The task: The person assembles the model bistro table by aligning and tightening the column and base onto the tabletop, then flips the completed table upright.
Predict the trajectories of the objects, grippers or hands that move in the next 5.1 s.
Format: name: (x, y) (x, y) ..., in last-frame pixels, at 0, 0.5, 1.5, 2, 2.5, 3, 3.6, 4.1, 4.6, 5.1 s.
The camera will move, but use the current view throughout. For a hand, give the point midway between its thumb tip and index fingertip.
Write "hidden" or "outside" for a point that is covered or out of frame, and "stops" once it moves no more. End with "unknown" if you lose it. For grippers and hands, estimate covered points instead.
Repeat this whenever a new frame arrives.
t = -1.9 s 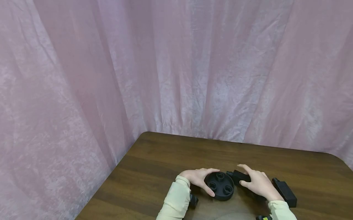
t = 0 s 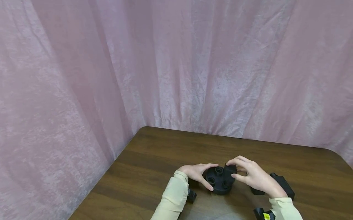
right hand: (226, 170) (227, 175) (224, 168) (224, 166) (229, 164) (225, 166) (228, 169) (229, 175) (229, 177) (226, 177)

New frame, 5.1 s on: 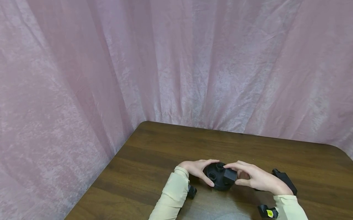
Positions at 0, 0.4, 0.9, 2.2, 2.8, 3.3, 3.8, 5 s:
black rectangular screw-in leg: (259, 187) (259, 187) (259, 187) (259, 187) (259, 187) (259, 187) (259, 187) (255, 174)
right hand: (227, 174) (222, 170) (226, 167) (234, 170) (232, 172) (230, 175) (247, 167) (250, 169)

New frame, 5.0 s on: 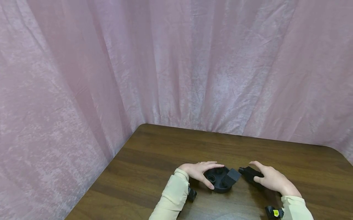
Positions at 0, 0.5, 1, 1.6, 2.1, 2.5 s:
black rectangular screw-in leg: (231, 178) (232, 178) (233, 177) (232, 171) stops
black rectangular screw-in leg: (253, 176) (252, 172) (253, 167) (256, 165) (258, 164) (260, 162)
right hand: (248, 170) (247, 165) (248, 160) (251, 158) (252, 156) (255, 155)

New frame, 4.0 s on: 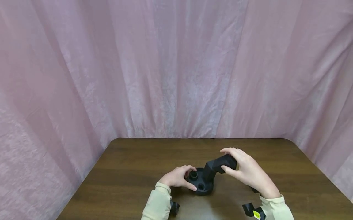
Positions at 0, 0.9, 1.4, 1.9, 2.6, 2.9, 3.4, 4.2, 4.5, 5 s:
black rectangular screw-in leg: (209, 173) (209, 171) (212, 165) stops
black rectangular screw-in leg: (223, 164) (206, 180) (205, 180) (205, 182) (205, 185) (204, 183) (202, 184) (202, 181) (203, 181) (205, 184)
right hand: (219, 160) (203, 174) (201, 175) (204, 178) (204, 184) (201, 181) (200, 181) (201, 176) stops

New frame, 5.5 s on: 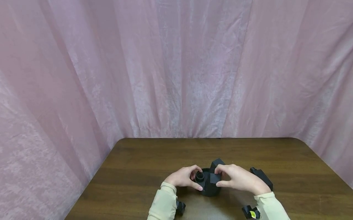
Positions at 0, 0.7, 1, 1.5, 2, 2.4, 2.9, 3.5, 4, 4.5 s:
black rectangular screw-in leg: (213, 183) (213, 185) (212, 187) (212, 186) (214, 187) (213, 187) (216, 183) (219, 180) stops
black rectangular screw-in leg: (263, 179) (263, 179) (263, 179) (263, 179) (263, 179) (263, 179) (263, 179) (261, 179) (259, 177) (258, 169)
right hand: (213, 179) (211, 183) (208, 184) (210, 181) (211, 183) (211, 183) (245, 169) (255, 175) (256, 171) (251, 161)

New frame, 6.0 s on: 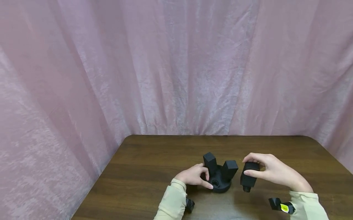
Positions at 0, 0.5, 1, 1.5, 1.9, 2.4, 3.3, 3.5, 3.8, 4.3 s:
black rectangular screw-in leg: (250, 175) (230, 173) (221, 176) (220, 176) (219, 178) (218, 179) (222, 181) (221, 182) (221, 181) (219, 180)
right hand: (242, 167) (227, 170) (220, 172) (220, 173) (219, 173) (218, 175) (223, 178) (222, 178) (219, 178) (218, 177)

